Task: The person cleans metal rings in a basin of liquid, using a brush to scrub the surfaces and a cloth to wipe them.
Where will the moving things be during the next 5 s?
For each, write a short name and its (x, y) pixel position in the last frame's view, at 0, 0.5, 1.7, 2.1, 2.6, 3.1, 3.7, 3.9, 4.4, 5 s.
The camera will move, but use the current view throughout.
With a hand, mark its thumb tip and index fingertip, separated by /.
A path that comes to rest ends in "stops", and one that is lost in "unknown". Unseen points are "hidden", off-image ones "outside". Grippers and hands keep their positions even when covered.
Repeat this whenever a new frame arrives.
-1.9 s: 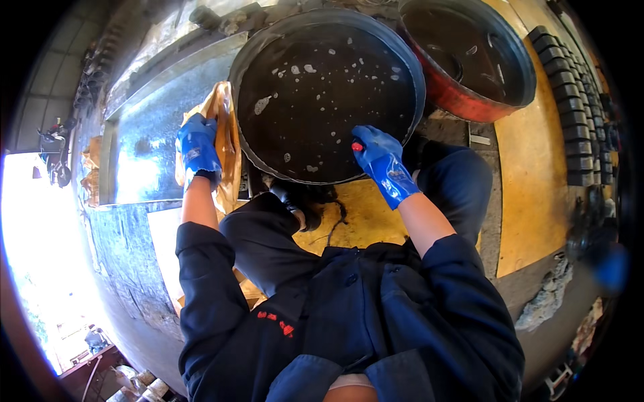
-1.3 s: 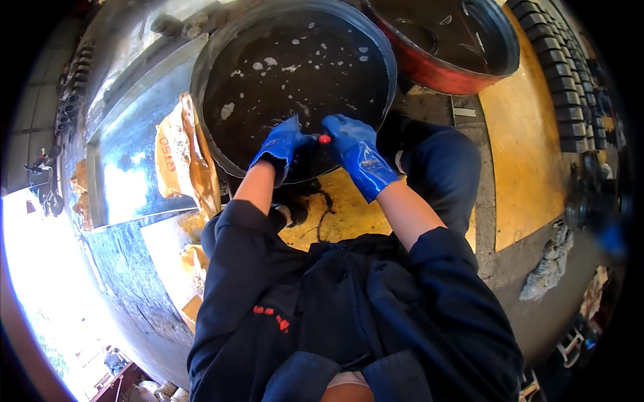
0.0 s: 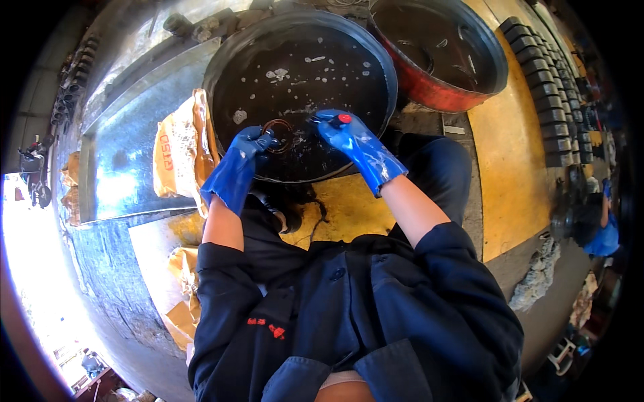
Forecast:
brush with red-tipped black handle: (334, 121) (319, 117) (316, 118) (324, 104) (333, 140) (334, 137) (334, 140) (335, 139) (328, 143) (324, 141)
copper-colored metal ring: (277, 136) (280, 125) (276, 122) (280, 116) (282, 111) (189, 128) hidden hidden hidden hidden
left hand: (270, 135)/(271, 132) (272, 129)/(275, 122) (270, 121)/(275, 119) (278, 120)/(279, 117) (276, 129)/(282, 118) (196, 138)/(189, 135) (193, 131)/(185, 130) (214, 104)/(203, 102) (325, 136)/(313, 121) (306, 143)/(305, 135)
right hand: (315, 127)/(313, 121) (304, 120)/(305, 119) (310, 121)/(310, 113) (306, 108)/(307, 112) (332, 139)/(329, 127) (332, 136)/(332, 127) (331, 139)/(332, 128) (335, 138)/(336, 130) (335, 146)/(332, 132) (331, 142)/(335, 139)

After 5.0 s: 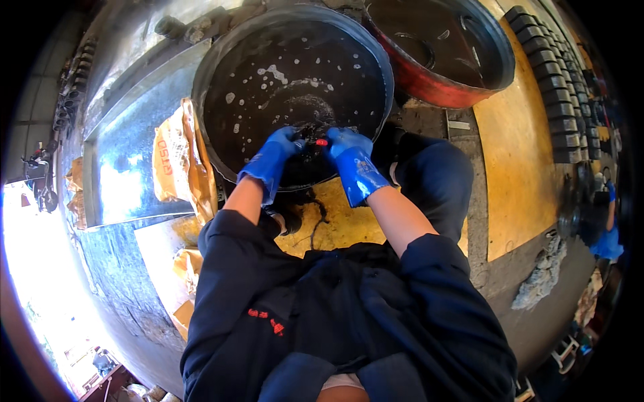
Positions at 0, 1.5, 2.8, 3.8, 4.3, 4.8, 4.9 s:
brush with red-tipped black handle: (320, 143) (319, 125) (302, 129) (321, 105) (323, 136) (328, 139) (328, 139)
dark metal ring: hidden (271, 126) (271, 128) (272, 123) (278, 120) (189, 136) (190, 139)
left hand: (303, 144)/(302, 136) (267, 132)/(269, 124) (256, 119)/(266, 122) (263, 123)/(270, 120) (275, 134)/(279, 122) (191, 143)/(191, 138) (192, 144)/(193, 140)
right hand: (328, 144)/(332, 140) (305, 134)/(308, 136) (292, 138)/(289, 127) (303, 111)/(304, 114) (318, 138)/(318, 128) (325, 141)/(325, 133) (326, 141)/(326, 133)

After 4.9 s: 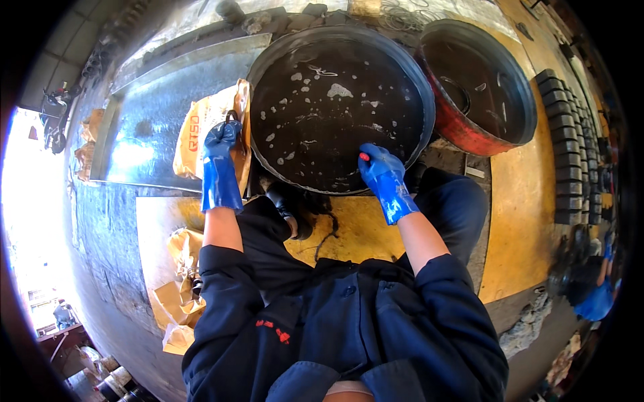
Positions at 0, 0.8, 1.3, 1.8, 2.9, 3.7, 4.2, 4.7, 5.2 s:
brush with red-tipped black handle: (364, 157) (360, 158) (355, 160) (348, 156) (367, 130) (347, 152) (335, 142) (336, 132) (367, 138)
left hand: (233, 126)/(234, 123) (293, 114)/(281, 97) (355, 156)/(350, 138) (344, 150)/(344, 139) (311, 135)/(310, 130) (312, 131)/(316, 134) (308, 132)/(312, 131) (310, 133)/(312, 132) (305, 128)/(305, 126)
right hand: (363, 158)/(364, 150) (362, 161)/(365, 154) (358, 166)/(363, 157) (358, 165)/(361, 157) (347, 128)/(345, 129) (342, 152)/(343, 140) (326, 139)/(318, 128) (329, 132)/(323, 124) (359, 136)/(359, 144)

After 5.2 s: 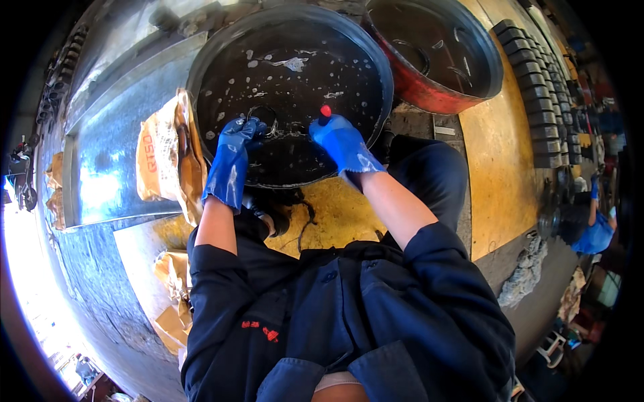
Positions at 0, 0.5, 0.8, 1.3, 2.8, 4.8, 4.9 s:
brush with red-tipped black handle: (323, 119) (296, 108) (282, 131) (299, 121) (324, 147) (316, 140) (318, 139)
dark metal ring: (262, 121) (262, 126) (264, 127) (259, 125) (262, 104) hidden hidden
left hand: (255, 122)/(255, 119) (253, 119)/(264, 119) (249, 117)/(261, 119) (246, 119)/(256, 121) (262, 123)/(261, 111) (177, 160)/(174, 162) (179, 159)/(176, 161)
right hand: (314, 119)/(316, 126) (278, 120)/(274, 117) (275, 143)/(268, 137) (296, 123)/(296, 117) (322, 145)/(320, 134) stops

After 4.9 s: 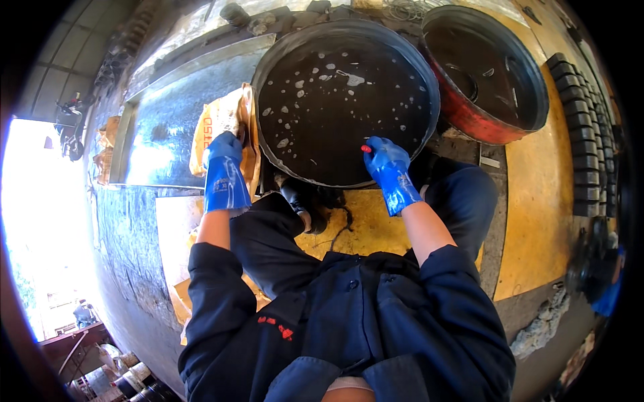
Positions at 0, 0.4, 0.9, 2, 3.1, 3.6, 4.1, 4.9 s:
brown paper bag with red print: (225, 128) (223, 131) (202, 126) (225, 113) (212, 108) (239, 108) stops
left hand: (237, 142)/(233, 143) (263, 170)/(251, 165) (183, 137)/(180, 140) (231, 122)/(225, 117) (209, 77)/(197, 74) (239, 72)/(237, 79) (345, 149)/(334, 122) (320, 136)/(312, 118)

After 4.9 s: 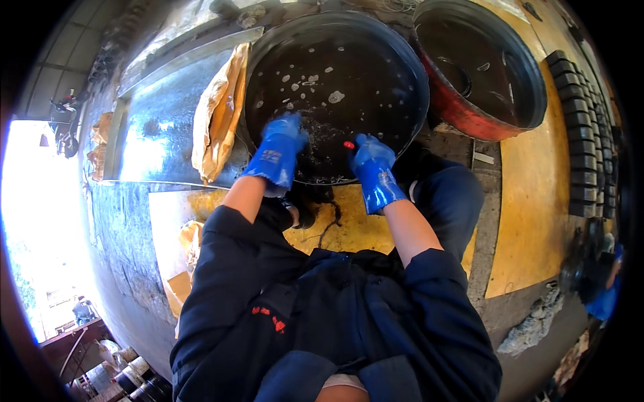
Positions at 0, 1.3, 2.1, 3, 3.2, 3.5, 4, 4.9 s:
brush with red-tipped black handle: (350, 146) (354, 150) (348, 145) (365, 96) (374, 90) (364, 99) (357, 110) (348, 105)
shiny metal ring: hidden hidden hidden hidden hidden hidden (300, 122) (321, 109)
left hand: (305, 133)/(297, 114) (233, 109)/(226, 109) (201, 105)/(196, 107) (352, 146)/(343, 132) (351, 148)/(347, 134) (334, 145)/(334, 135) (291, 122)/(294, 119) (301, 105)/(307, 107)
right hand: (355, 151)/(359, 145) (357, 152)/(360, 149) (355, 149)/(358, 144) (362, 99)/(368, 104) (371, 95)/(375, 98) (364, 110)/(366, 110) (353, 123)/(358, 121) (333, 113)/(342, 116)

